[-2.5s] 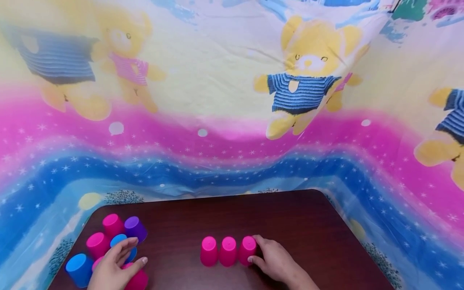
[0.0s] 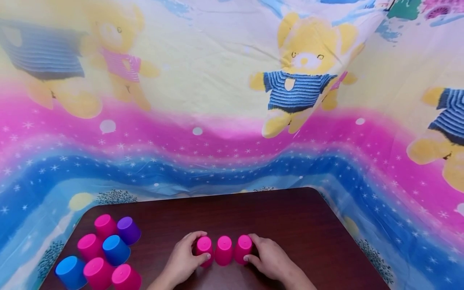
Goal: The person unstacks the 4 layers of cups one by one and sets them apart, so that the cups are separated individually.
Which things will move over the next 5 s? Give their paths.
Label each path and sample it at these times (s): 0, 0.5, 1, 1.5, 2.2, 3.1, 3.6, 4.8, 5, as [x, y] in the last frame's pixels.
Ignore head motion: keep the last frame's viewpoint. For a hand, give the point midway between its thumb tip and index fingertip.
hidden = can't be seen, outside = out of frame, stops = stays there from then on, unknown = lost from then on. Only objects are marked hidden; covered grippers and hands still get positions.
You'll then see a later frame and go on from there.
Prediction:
pink plastic cup: [204, 251] [202, 250] [188, 250] [172, 248] [148, 243] [138, 250] stops
left hand: [210, 246] [207, 245] [192, 244] [175, 242] [151, 235] [141, 241] [139, 245] [139, 240] [139, 237]

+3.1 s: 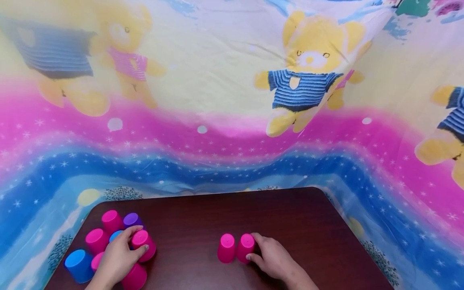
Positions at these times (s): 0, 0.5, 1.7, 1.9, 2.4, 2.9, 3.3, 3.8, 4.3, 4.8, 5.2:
left hand: [147, 237] [144, 241] [144, 236] [145, 233] [161, 231] [184, 231] [208, 238] [229, 242] [233, 242] [233, 244] [228, 244]

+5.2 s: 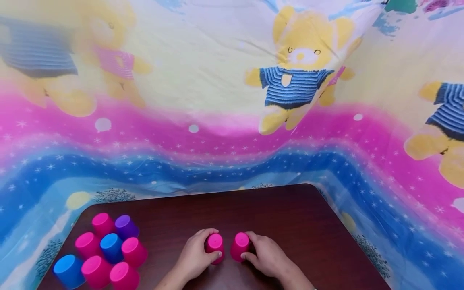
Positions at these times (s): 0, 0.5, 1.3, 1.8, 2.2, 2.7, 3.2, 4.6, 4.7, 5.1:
pink plastic cup: [215, 248] [204, 250] [176, 258] [155, 267] [146, 268] [142, 270] stops
pink plastic cup: [240, 246] [240, 246] [240, 246] [240, 246] [240, 246] [240, 246] [239, 247] [185, 251] [179, 252] [167, 251]
left hand: [222, 244] [210, 245] [182, 253] [161, 262] [152, 263] [146, 265] stops
right hand: [244, 246] [244, 247] [244, 248] [244, 247] [244, 247] [244, 247] [243, 248] [189, 249] [184, 250] [171, 250]

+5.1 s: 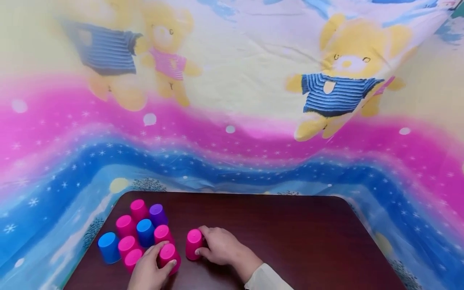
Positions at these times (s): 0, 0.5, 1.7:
pink plastic cup: [194, 244] [185, 240] [181, 238]
right hand: [198, 243] [188, 240] [186, 237]

